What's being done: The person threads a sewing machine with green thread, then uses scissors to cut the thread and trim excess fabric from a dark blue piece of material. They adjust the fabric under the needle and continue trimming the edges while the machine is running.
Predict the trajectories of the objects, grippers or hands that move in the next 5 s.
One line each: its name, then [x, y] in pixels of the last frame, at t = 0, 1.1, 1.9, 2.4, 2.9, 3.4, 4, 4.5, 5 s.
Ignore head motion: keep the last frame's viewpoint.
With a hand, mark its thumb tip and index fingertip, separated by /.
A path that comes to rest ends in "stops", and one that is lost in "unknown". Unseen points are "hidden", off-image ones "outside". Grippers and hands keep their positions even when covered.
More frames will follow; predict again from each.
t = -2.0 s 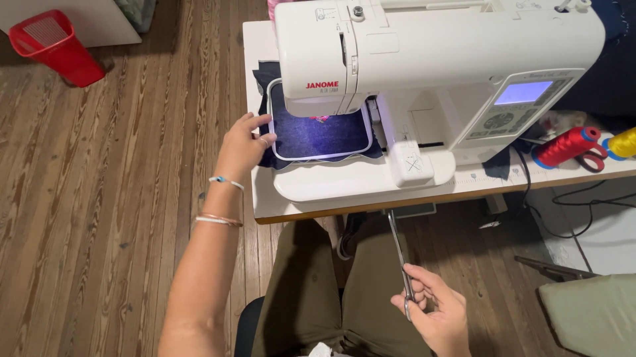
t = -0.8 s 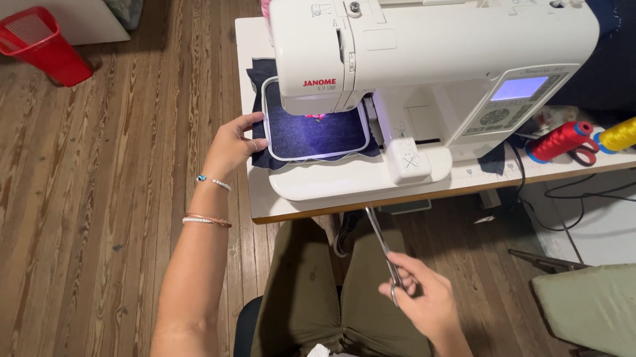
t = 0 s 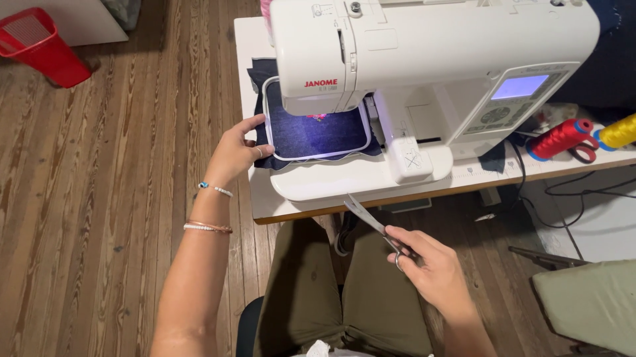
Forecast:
silver metal scissors: [383, 230] [377, 222] [366, 219] [380, 216] [391, 214] [400, 217] [397, 217] [396, 218] [367, 213]
left hand: [271, 150]/[265, 117] [278, 161]/[263, 122] [283, 161]/[269, 126] [283, 162]/[269, 127] [330, 187]/[322, 149] [320, 166]/[329, 147] [318, 143]/[311, 154] [314, 161]/[323, 154] [271, 160]/[276, 155]
right hand: [401, 257]/[387, 232] [399, 252]/[384, 228] [386, 246]/[372, 222] [401, 248]/[388, 219] [410, 247]/[399, 219] [415, 249]/[408, 222] [413, 248]/[406, 221] [413, 249]/[404, 222] [385, 242]/[374, 214]

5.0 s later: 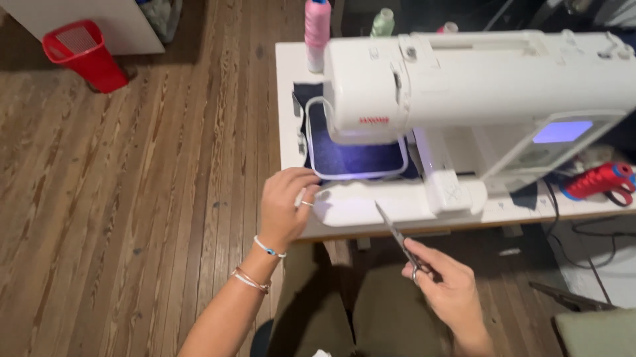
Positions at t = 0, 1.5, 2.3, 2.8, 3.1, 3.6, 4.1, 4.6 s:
silver metal scissors: [400, 241] [323, 241] [295, 190] [298, 179] [308, 198] [316, 215] [309, 200] [288, 167]
dark blue denim fabric: [355, 154] [360, 148] [367, 154] [366, 150] [359, 140] [353, 137] [363, 149] [363, 146]
left hand: [312, 183]/[317, 179] [332, 97]/[336, 94] [325, 110]/[331, 119] [326, 108]/[333, 115] [329, 101]/[343, 102] [322, 102]/[333, 107] [320, 112]/[331, 115] [326, 114]/[332, 115]
right hand: [417, 271]/[408, 243] [318, 271]/[322, 246] [291, 207]/[296, 187] [290, 196]/[298, 178] [296, 221]/[304, 200] [305, 236]/[317, 216] [295, 219]/[309, 201] [272, 180]/[287, 166]

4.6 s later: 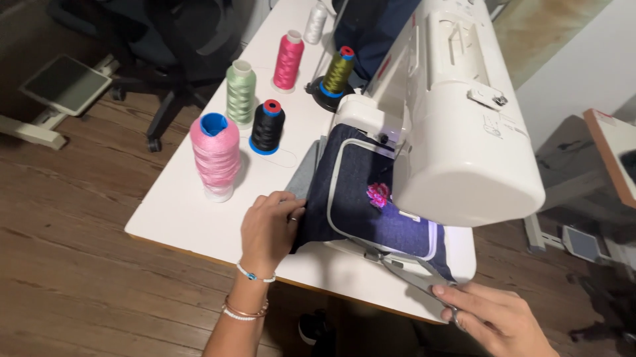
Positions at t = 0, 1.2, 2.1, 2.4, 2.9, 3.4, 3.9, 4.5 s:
silver metal scissors: [432, 289] [437, 301] [496, 298] [491, 296] [432, 298] [380, 289] [381, 248] [378, 228]
dark blue denim fabric: [364, 192] [364, 194] [349, 199] stops
left hand: [298, 211]/[305, 205] [297, 209]/[303, 201] [368, 190]/[365, 186] [368, 175]/[375, 177] [365, 177]/[370, 183] [368, 197]/[376, 188] [373, 185]/[377, 185] [374, 184]/[384, 183]
right hand: [455, 316]/[439, 290] [458, 324]/[438, 301] [519, 331]/[507, 306] [515, 332]/[504, 305] [440, 334]/[439, 311] [367, 326]/[385, 304] [370, 287]/[387, 269] [369, 267]/[385, 248]

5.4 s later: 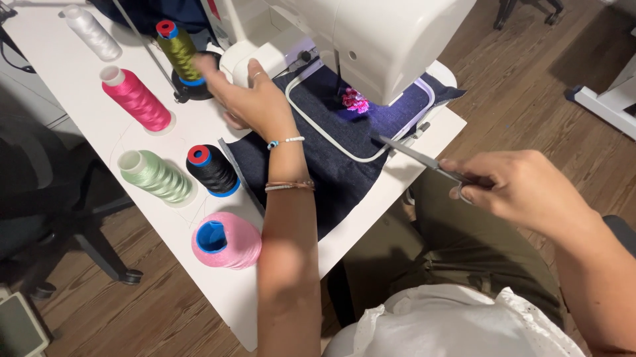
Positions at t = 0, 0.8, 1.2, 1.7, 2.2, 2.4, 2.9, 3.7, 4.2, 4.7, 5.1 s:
silver metal scissors: [434, 165] [487, 124] [466, 102] [425, 69] [404, 59] [405, 66] [392, 64] [373, 74] [447, 54] [411, 5] outside
left hand: [249, 64]/[195, 67] [295, 108]/[285, 86] [343, 140]/[343, 133] [358, 124]/[346, 131] [366, 110]/[357, 119] [357, 116]/[350, 123] [339, 135]/[325, 141] [350, 134]/[333, 137] [379, 198]/[375, 195] [397, 199]/[374, 217] [394, 194]/[378, 209]
right hand: [455, 196]/[451, 174] [511, 145]/[496, 120] [486, 122]/[477, 99] [447, 72]/[438, 65] [424, 50]/[408, 53] [427, 57]/[407, 59] [408, 53]/[390, 61] [387, 60]/[371, 67] [445, 29]/[441, 46] outside outside

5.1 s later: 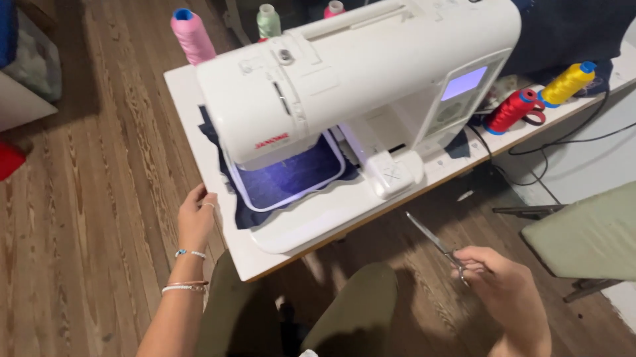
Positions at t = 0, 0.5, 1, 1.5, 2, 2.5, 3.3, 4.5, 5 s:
silver metal scissors: [443, 249] [514, 165] [474, 135] [512, 138] [482, 137] [462, 139] [496, 168] [402, 266] [422, 286]
left hand: [210, 197]/[208, 186] [226, 227]/[221, 221] [224, 232]/[224, 231] [218, 233]/[217, 233] [220, 235]/[218, 234] [224, 234]/[220, 231] [225, 239]/[232, 236] [229, 234]/[220, 232] [227, 234]/[221, 230]
right hand: [465, 269]/[459, 258] [537, 189]/[535, 180] [480, 131]/[472, 128] [449, 136]/[459, 102] [474, 139]/[473, 135] [470, 146]/[467, 136] [508, 147]/[501, 146] [434, 251]/[419, 255] [448, 269]/[430, 273]

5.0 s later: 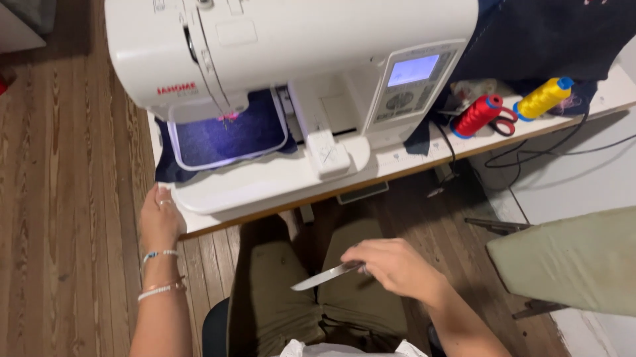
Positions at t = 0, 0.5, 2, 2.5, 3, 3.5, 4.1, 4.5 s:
silver metal scissors: [335, 272] [372, 293] hidden hidden hidden [413, 174] [407, 142] [313, 238]
right hand: [365, 260]/[345, 260] [365, 285]/[361, 291] unknown

